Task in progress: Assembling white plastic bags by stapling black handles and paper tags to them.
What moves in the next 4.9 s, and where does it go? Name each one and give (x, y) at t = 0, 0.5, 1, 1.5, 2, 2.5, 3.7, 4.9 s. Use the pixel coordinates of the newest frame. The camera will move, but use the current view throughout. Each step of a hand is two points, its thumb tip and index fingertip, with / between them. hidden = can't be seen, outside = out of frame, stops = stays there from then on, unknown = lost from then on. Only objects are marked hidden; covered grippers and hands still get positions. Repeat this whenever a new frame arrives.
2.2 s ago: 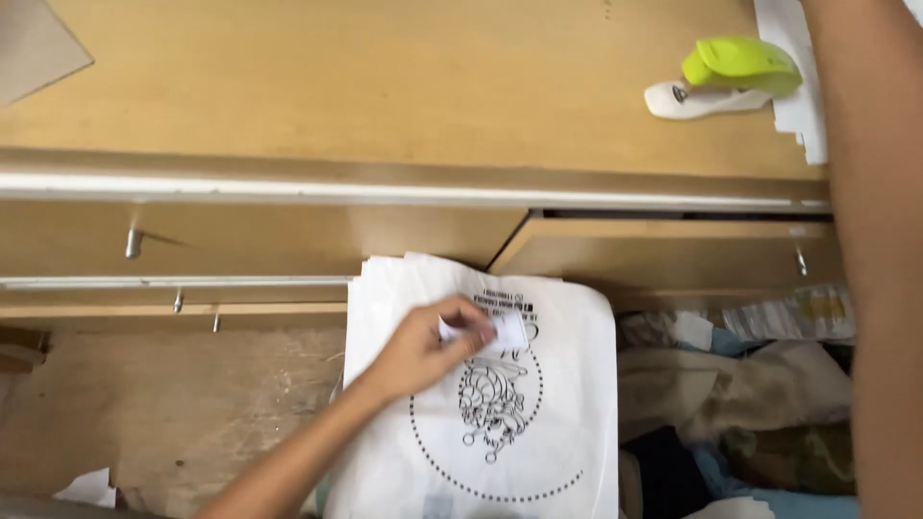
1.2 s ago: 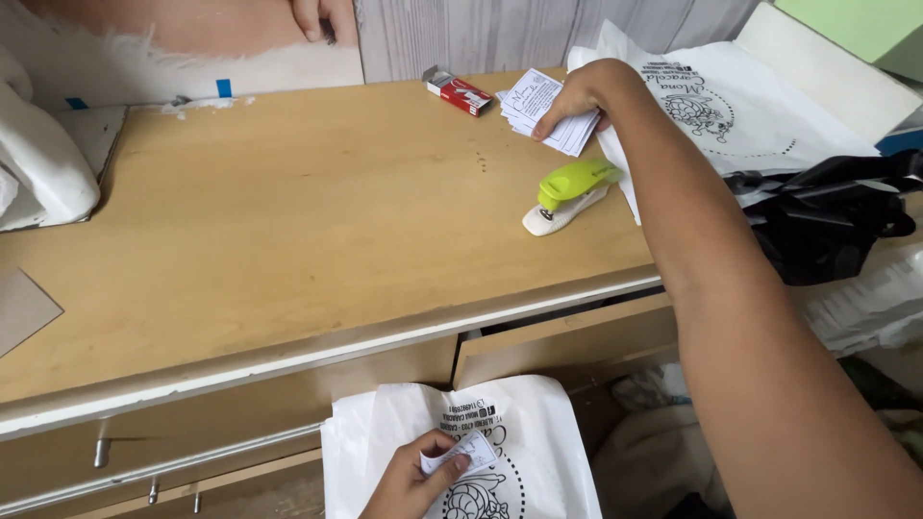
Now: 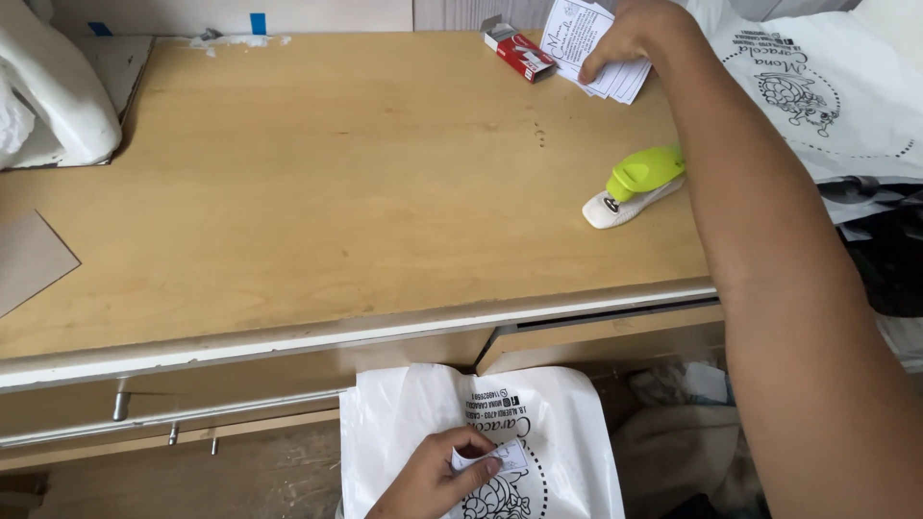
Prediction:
white printed paper tag: (496, 460) (497, 460) (447, 452) outside outside outside outside outside
stack of white paper tags: (594, 50) (604, 50) (738, 254) outside outside outside outside outside
left hand: (498, 461)/(495, 462) (497, 462)/(496, 460) (453, 477)/(417, 399) outside outside outside outside outside
right hand: (578, 84)/(614, 37) (591, 73)/(607, 54) (727, 276)/(747, 219) outside outside outside outside outside

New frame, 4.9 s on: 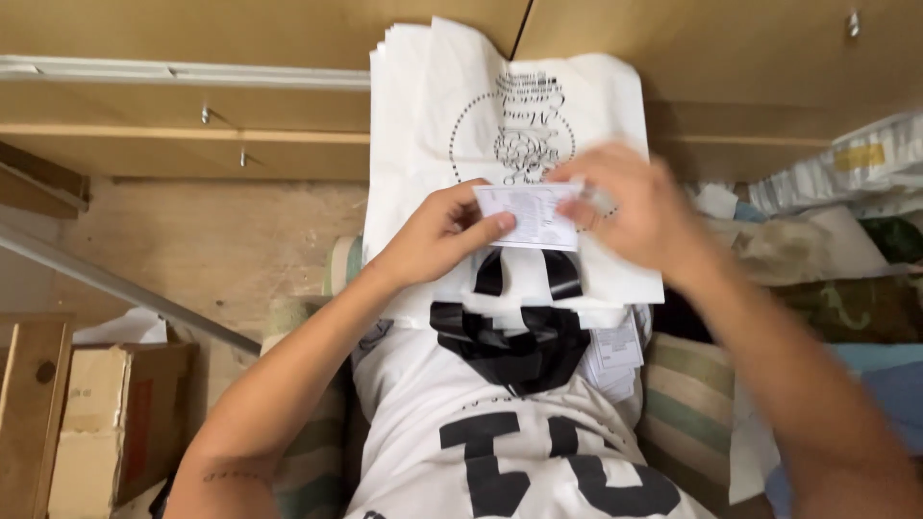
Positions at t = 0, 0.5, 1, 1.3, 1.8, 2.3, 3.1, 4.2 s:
white printed paper tag: (528, 215) (499, 183) (505, 179) (525, 209) (575, 245) (612, 239) (538, 313) (559, 313)
lime green and white stapler: hidden hidden hidden (679, 246) (636, 274) (676, 292) (588, 350) (633, 346)
left hand: (515, 220)/(515, 217) (498, 188)/(498, 184) (487, 187)/(497, 166) (503, 219)/(508, 177) (538, 246)/(546, 203) (502, 329)/(491, 335) (501, 301)/(508, 284) (529, 254)/(530, 252)

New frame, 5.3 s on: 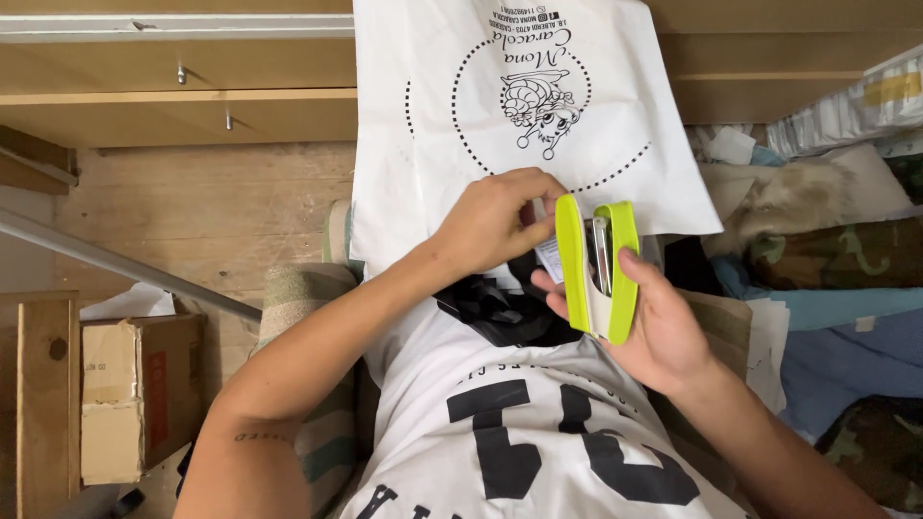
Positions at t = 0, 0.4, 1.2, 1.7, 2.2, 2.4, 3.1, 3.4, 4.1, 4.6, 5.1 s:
white printed paper tag: (551, 257) (556, 242) (561, 241) (562, 254) (563, 269) (552, 248) (514, 172) (505, 155) (512, 168) (522, 211) (528, 242)
lime green and white stapler: (597, 270) (661, 317) (647, 307) (645, 309) (630, 325) (607, 350) (596, 346) (599, 344) (611, 343) (612, 352) (618, 354)
white printed plastic bag with black handles: (537, 112) (515, 116) (526, 119) (527, 129) (531, 135) (525, 133) (524, 139) (519, 132) (505, 134) (495, 132) (498, 136)
left hand: (553, 218)/(564, 209) (528, 225)/(554, 226) (558, 267)/(556, 236) (551, 306)/(538, 287) (554, 253)/(540, 265) (531, 163)/(531, 196) (497, 28)/(512, 51) (488, 4)/(499, 29) (512, 86)/(498, 107) (489, 166)/(483, 142) (515, 260)/(508, 252)
right hand: (621, 254)/(569, 237) (681, 310)/(637, 276) (677, 293)/(620, 276) (678, 304)/(618, 277) (659, 331)/(604, 301) (633, 355)/(585, 328) (612, 341)/(570, 324) (615, 338)/(573, 323) (632, 341)/(587, 320) (634, 354)/(587, 331) (640, 355)/(593, 332)

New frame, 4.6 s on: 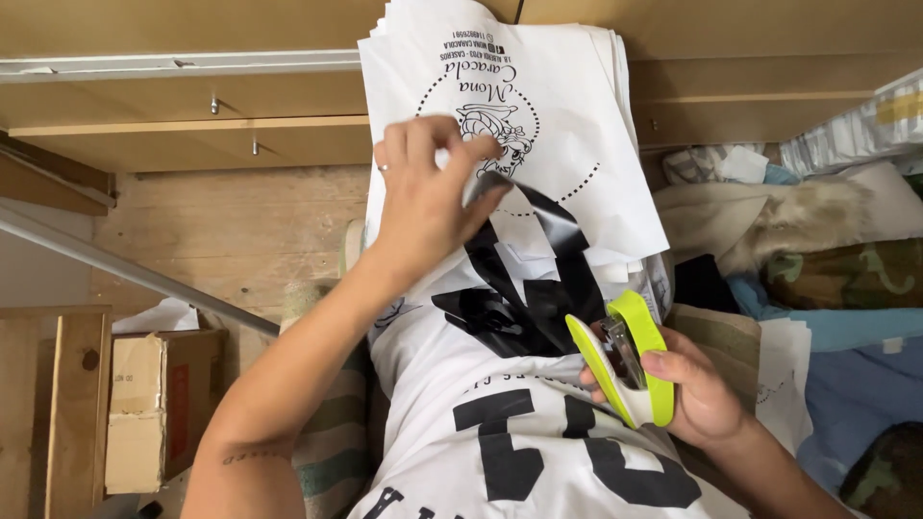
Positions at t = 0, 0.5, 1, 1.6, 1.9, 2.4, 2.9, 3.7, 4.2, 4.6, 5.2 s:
white printed paper tag: (530, 220) (538, 251) (535, 264) (556, 264) (541, 259) (547, 261) (537, 259) (560, 245) (569, 257) (566, 248) (562, 248)
lime green and white stapler: (622, 359) (627, 361) (639, 356) (647, 316) (619, 263) (622, 260) (580, 267) (594, 260) stops
white printed plastic bag with black handles: (505, 147) (507, 151) (507, 150) (509, 147) (505, 142) (504, 136) (511, 130) (521, 143) stops
left hand: (499, 179)/(493, 155) (524, 268)/(517, 260) (517, 268)/(517, 260) (535, 275)/(531, 241) (519, 260)/(529, 231) (520, 274)/(522, 234) (520, 235)/(519, 242) (562, 255)/(575, 223) (557, 273)/(568, 230) (548, 260)/(552, 242) (548, 252)/(559, 239)
right hand: (644, 361)/(597, 339) (650, 361)/(603, 340) (659, 358)/(615, 337) (658, 317)/(638, 290) (624, 279)/(632, 208) (619, 278)/(605, 219) (588, 288)/(568, 227) (593, 282)/(592, 233) (598, 265)/(597, 223) stops

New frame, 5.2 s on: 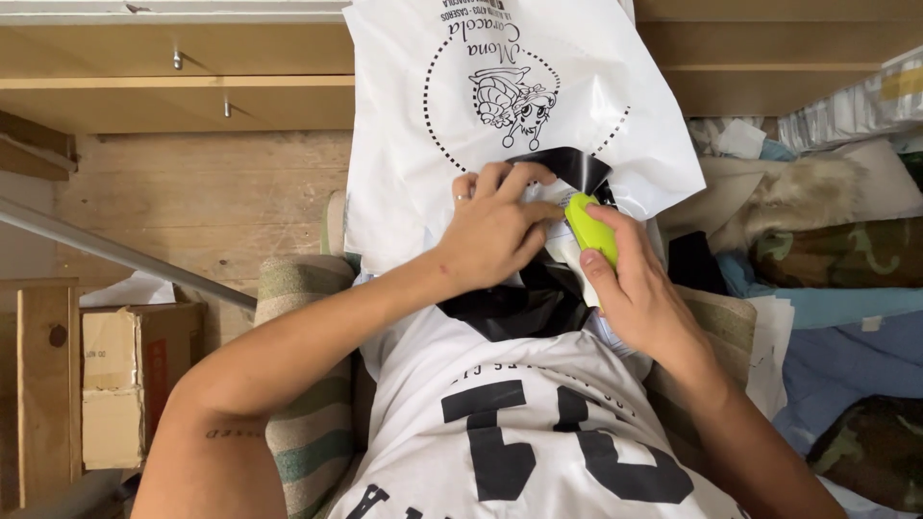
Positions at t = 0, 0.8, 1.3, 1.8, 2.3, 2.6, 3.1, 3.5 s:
white printed paper tag: (557, 231) (555, 225) (551, 229) (535, 231) (533, 228) (554, 223) (570, 241) (578, 239)
lime green and white stapler: (590, 239) (589, 239) (583, 240) (564, 245) (564, 245) (611, 256) (712, 230) (668, 237)
white printed plastic bag with black handles: (519, 112) (516, 110) (513, 111) (501, 117) (500, 117) (501, 118) (496, 113) (506, 103)
left hand: (543, 234)/(554, 221) (552, 238)/(548, 220) (548, 241)/(554, 203) (535, 244)/(536, 221) (531, 249)/(537, 227) (519, 269)/(512, 202) (517, 261)/(507, 224) (523, 267)/(508, 238)
right hand: (592, 250)/(593, 208) (589, 250)/(586, 207) (579, 254)/(576, 213) (558, 254)/(556, 232) (558, 255)/(556, 237) (604, 286)/(602, 220) (711, 239)/(715, 232) (676, 237)/(678, 231)

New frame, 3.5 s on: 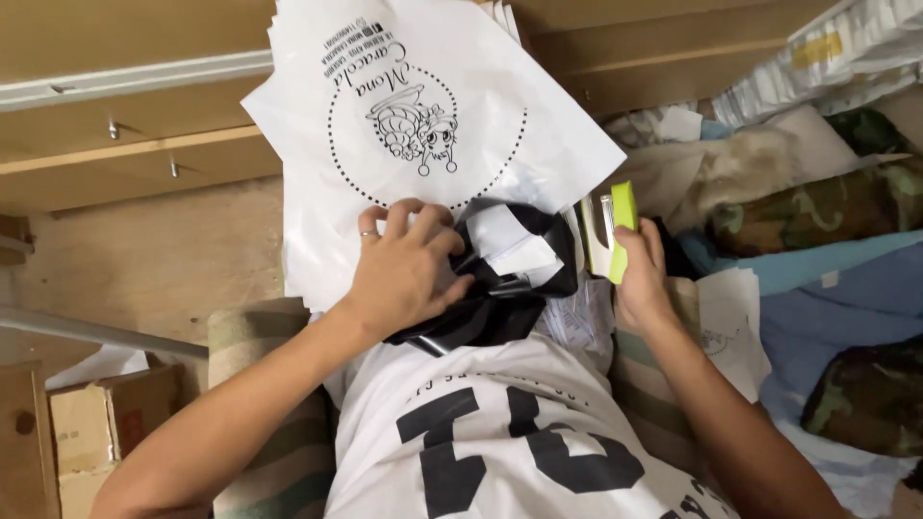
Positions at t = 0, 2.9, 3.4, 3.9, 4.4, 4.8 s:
lime green and white stapler: (609, 232) (609, 231) (610, 231) (598, 234) (612, 231) (627, 222)
right hand: (614, 231)/(618, 225) (616, 229)/(611, 217) (617, 227)/(613, 216) (609, 230)/(613, 222) (624, 223)/(622, 223) (638, 216)/(636, 219)

